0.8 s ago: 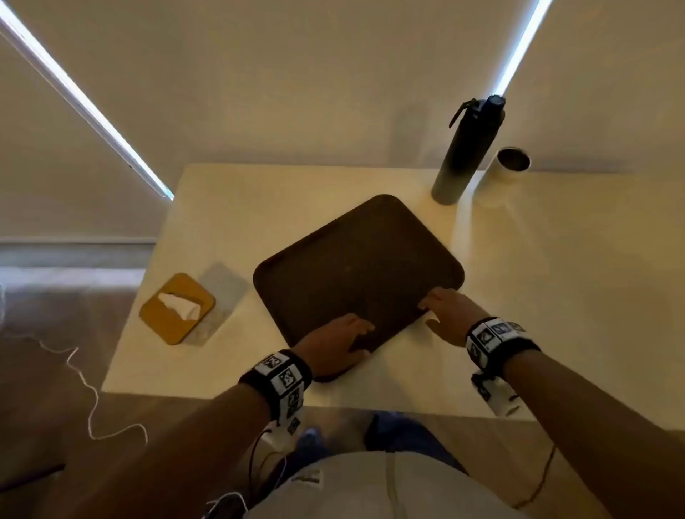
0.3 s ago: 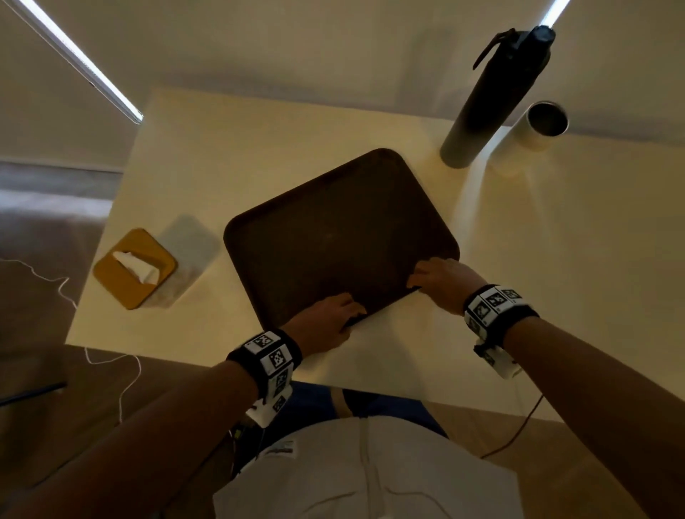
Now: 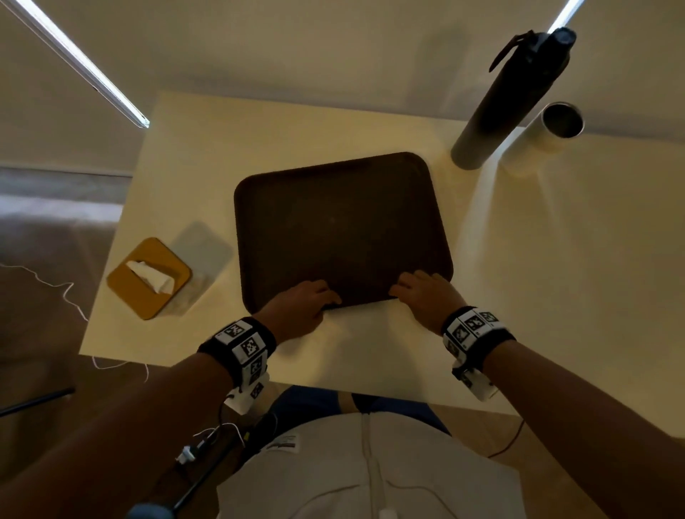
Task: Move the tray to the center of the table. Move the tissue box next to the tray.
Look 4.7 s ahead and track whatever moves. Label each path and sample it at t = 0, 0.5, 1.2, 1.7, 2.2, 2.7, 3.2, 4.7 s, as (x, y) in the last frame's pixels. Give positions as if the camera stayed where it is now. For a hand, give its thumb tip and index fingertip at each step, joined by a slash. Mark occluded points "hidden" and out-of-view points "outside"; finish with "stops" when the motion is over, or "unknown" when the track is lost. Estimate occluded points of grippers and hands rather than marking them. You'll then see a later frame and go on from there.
dark brown tray: (341, 231) (329, 198) (333, 197) (334, 179) stops
tissue box with orange-brown lid: (150, 278) (150, 278) (150, 278) (150, 278) (150, 278) (150, 278) (150, 278) (183, 114)
left hand: (323, 311)/(340, 298) (291, 268)/(300, 251) (266, 254)/(229, 223) (266, 236)/(233, 200) (266, 239)/(232, 200) (196, 260)/(179, 229) (127, 320)/(115, 247) (153, 133)/(163, 94)
right hand: (413, 299)/(392, 288) (370, 276)/(368, 265) (391, 268)/(429, 241) (390, 249)/(427, 222) (390, 254)/(426, 224) (326, 256)/(327, 233) (176, 306)/(178, 247) (187, 141)/(205, 98)

